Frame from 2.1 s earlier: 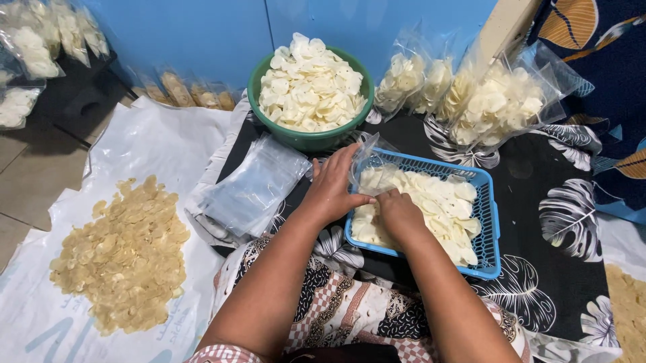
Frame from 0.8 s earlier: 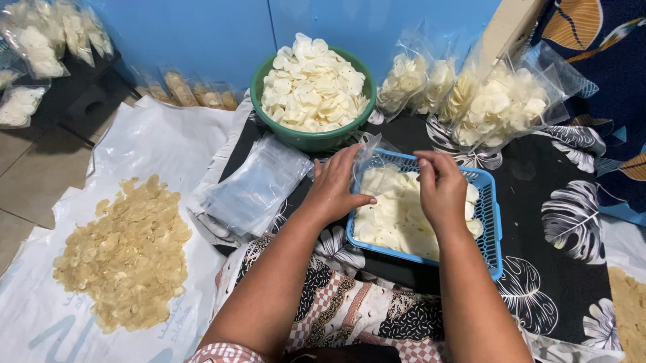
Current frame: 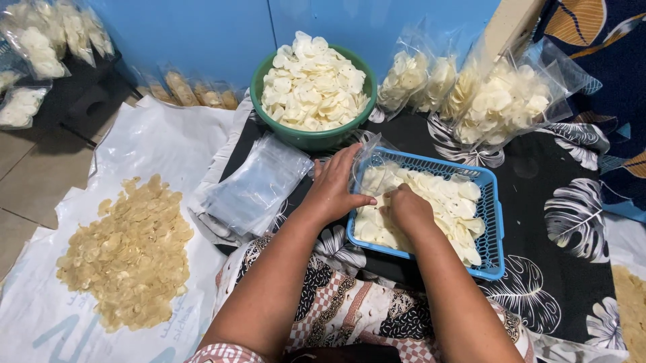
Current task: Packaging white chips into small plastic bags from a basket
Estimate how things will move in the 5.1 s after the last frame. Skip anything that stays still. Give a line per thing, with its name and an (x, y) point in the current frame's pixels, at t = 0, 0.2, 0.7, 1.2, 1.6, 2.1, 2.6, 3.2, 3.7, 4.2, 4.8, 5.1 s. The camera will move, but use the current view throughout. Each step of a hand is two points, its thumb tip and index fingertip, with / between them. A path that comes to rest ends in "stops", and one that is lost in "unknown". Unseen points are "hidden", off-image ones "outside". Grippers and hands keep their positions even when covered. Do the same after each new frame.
small clear plastic bag: (368, 160) (369, 161) (369, 165) (366, 160) (366, 158) (372, 166) (365, 156) (369, 166) (364, 158) (346, 154) (352, 154) (360, 157)
left hand: (375, 205)/(359, 144) (375, 202)/(358, 143) (377, 208)/(364, 146) (374, 196)/(357, 141) (374, 197)/(355, 141) (375, 208)/(364, 148) (372, 194)/(351, 139) (375, 205)/(362, 150) (376, 197)/(357, 143) (369, 171)/(334, 127) (370, 175)/(339, 132) (371, 185)/(350, 140)
right hand: (387, 212)/(388, 201) (390, 201)/(396, 192) (402, 162)/(408, 139) (380, 222)/(378, 205) (397, 196)/(398, 196) (401, 162)/(399, 154) (381, 222)/(378, 207) (436, 159)/(428, 150) (450, 174)/(446, 162) (434, 239)/(457, 212) (435, 224)/(438, 214) (444, 198)/(442, 200)

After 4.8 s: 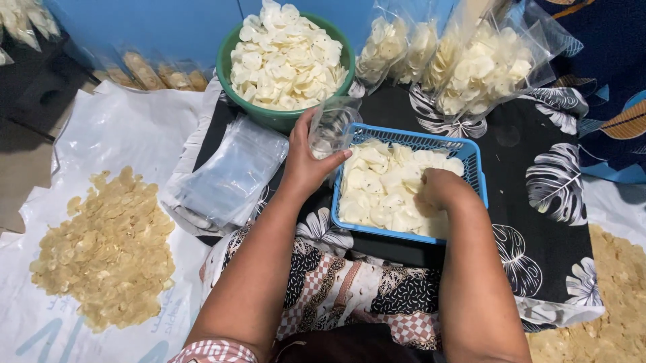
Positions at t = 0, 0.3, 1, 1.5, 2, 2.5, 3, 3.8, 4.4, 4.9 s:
small clear plastic bag: (332, 130) (341, 134) (346, 139) (344, 140) (346, 140) stops
left hand: (353, 152)/(317, 107) (354, 163)/(329, 116) (354, 176)/(336, 123) (354, 174)/(334, 123) (355, 176)/(335, 122) stops
right hand: (421, 197)/(423, 186) (428, 171)/(426, 172) (388, 143)/(380, 130) (418, 180)/(411, 169) (414, 139)/(412, 135) (414, 141)/(403, 132) (387, 180)/(384, 168) (381, 137)/(376, 134) (375, 191)/(372, 174) (391, 177)/(390, 176)

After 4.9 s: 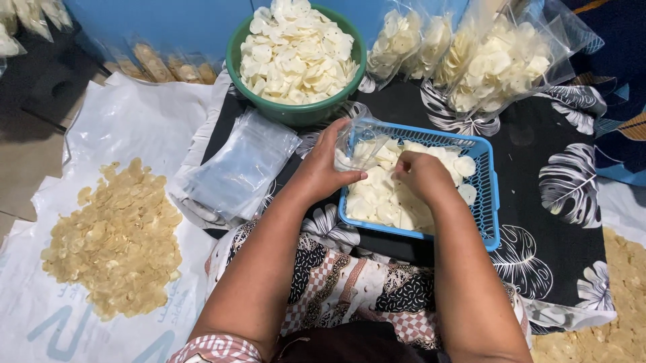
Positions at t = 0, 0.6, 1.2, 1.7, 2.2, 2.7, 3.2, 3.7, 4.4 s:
right hand: (399, 175)/(399, 174) (428, 130)/(424, 113) (409, 170)/(410, 169) (400, 138)/(393, 130) (412, 178)/(411, 168) (434, 127)/(430, 123) (425, 165)/(421, 160) (423, 170)/(417, 166) (423, 123)/(424, 123)

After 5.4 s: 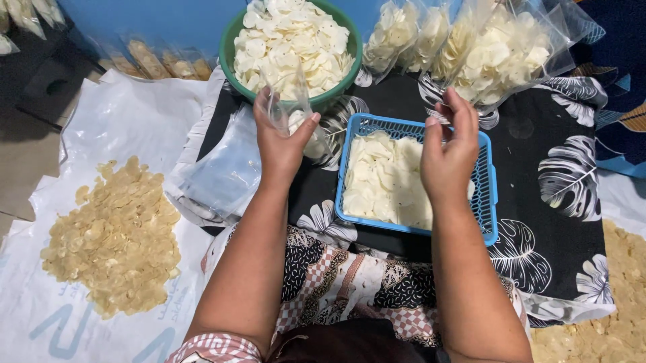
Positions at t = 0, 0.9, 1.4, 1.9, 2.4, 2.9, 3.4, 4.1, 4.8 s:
small clear plastic bag: (296, 113) (323, 123) (347, 131) (350, 136) (348, 130) stops
left hand: (317, 117)/(263, 88) (351, 140)/(311, 94) (358, 169)/(342, 109) (358, 176)/(350, 112) (359, 168)/(341, 107) stops
right hand: (432, 120)/(447, 89) (391, 185)/(387, 169) (417, 148)/(416, 144) (410, 127)/(410, 113) (397, 171)/(386, 169) (406, 166)/(402, 165) (420, 126)/(414, 113) (401, 156)/(394, 152) (403, 146)/(403, 138)

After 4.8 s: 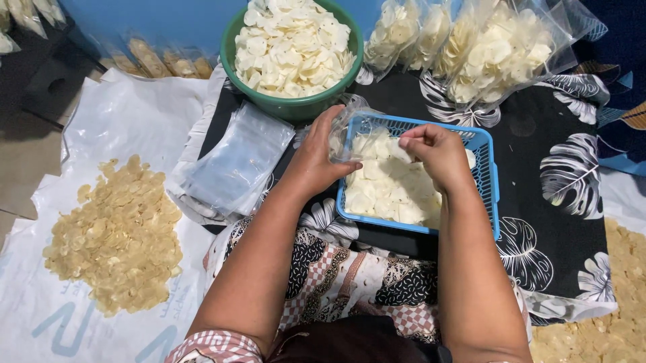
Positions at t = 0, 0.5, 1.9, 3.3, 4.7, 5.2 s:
small clear plastic bag: (349, 129) (350, 131) (351, 133) (346, 128) (346, 128) (330, 124)
left hand: (360, 164)/(342, 106) (360, 168)/(346, 108) (358, 173)/(345, 109) (357, 167)/(336, 108) (356, 166)/(337, 108) (352, 144)/(314, 98)
right hand: (404, 144)/(405, 136) (405, 126)/(400, 114) (401, 124)/(393, 109) (410, 126)/(405, 114) (411, 130)/(399, 119) (370, 177)/(364, 164)

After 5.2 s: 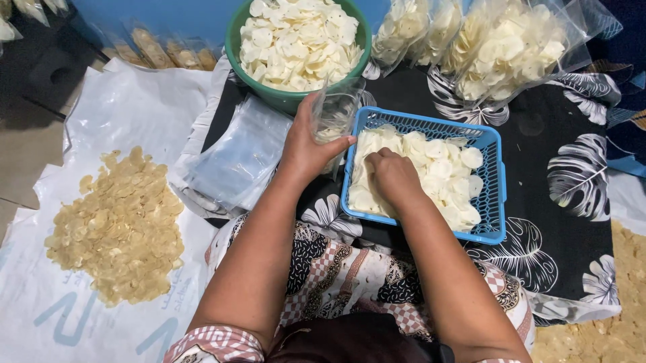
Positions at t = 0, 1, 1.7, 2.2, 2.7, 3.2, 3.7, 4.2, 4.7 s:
small clear plastic bag: (335, 119) (349, 125) (337, 119) (354, 127) (324, 117) (337, 120) (324, 122) (333, 144) (333, 146)
left hand: (357, 140)/(320, 92) (362, 161)/(341, 99) (357, 149)/(324, 92) (367, 167)/(350, 100) (348, 128)/(308, 84) (360, 147)/(329, 91) (344, 125)/(312, 89) (354, 175)/(318, 123) (357, 176)/(316, 121)
right hand: (374, 174)/(368, 161) (412, 122)/(407, 105) (381, 163)/(379, 162) (412, 121)/(420, 112) (433, 111)/(449, 87) (384, 131)/(373, 113) (390, 200)/(390, 194) (417, 145)/(417, 143) (404, 132)/(396, 124)

